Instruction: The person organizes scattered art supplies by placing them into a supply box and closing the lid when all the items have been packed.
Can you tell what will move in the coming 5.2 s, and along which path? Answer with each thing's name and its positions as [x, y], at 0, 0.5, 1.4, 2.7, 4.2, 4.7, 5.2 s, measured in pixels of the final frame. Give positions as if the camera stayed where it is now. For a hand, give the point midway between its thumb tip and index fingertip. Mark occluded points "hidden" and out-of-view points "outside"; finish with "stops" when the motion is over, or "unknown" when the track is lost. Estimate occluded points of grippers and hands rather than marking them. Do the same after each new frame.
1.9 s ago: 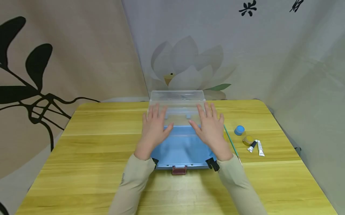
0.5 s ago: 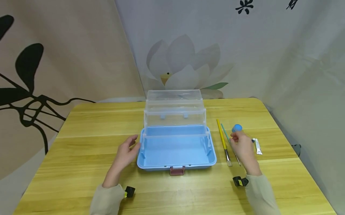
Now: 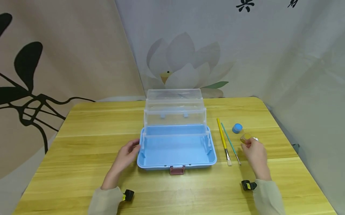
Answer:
white paint tube: [256, 139] [256, 139] [257, 144] [262, 143] [215, 125] [191, 123] [172, 124]
right hand: [241, 145] [254, 149] [257, 154] [261, 153] [218, 132] [195, 127] [175, 127]

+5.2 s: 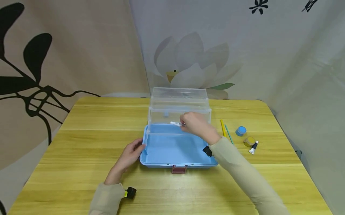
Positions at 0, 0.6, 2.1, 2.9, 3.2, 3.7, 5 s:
white paint tube: [177, 124] [170, 125] stops
right hand: [179, 127] [172, 127] [182, 124] [205, 124] [216, 126] [235, 130] [255, 144]

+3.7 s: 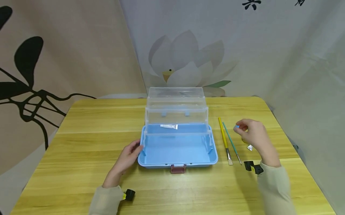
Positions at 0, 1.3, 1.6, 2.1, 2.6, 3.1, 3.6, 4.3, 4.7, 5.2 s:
black paint tube: [250, 147] [252, 144] [252, 143] [252, 143] [257, 146] [260, 141] [252, 128] [219, 119] [199, 121] [192, 125]
right hand: [232, 128] [253, 140] [251, 140] [250, 140] [251, 141] [253, 135] [245, 126] [215, 119] [193, 121] [186, 126]

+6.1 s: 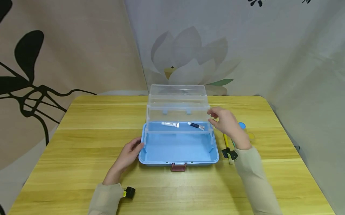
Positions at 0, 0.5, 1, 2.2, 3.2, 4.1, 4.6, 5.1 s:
thin teal paintbrush: [233, 143] [233, 143] [233, 143] [236, 142] [237, 136] [229, 112] [202, 102] [182, 98]
right hand: [206, 117] [221, 123] [226, 130] [230, 140] [235, 138] [225, 113] [201, 103] [185, 98]

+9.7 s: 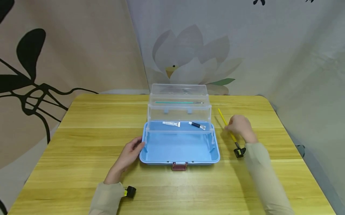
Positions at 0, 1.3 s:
yellow paintbrush: [229, 128] [196, 92]
right hand: [225, 129] [192, 95]

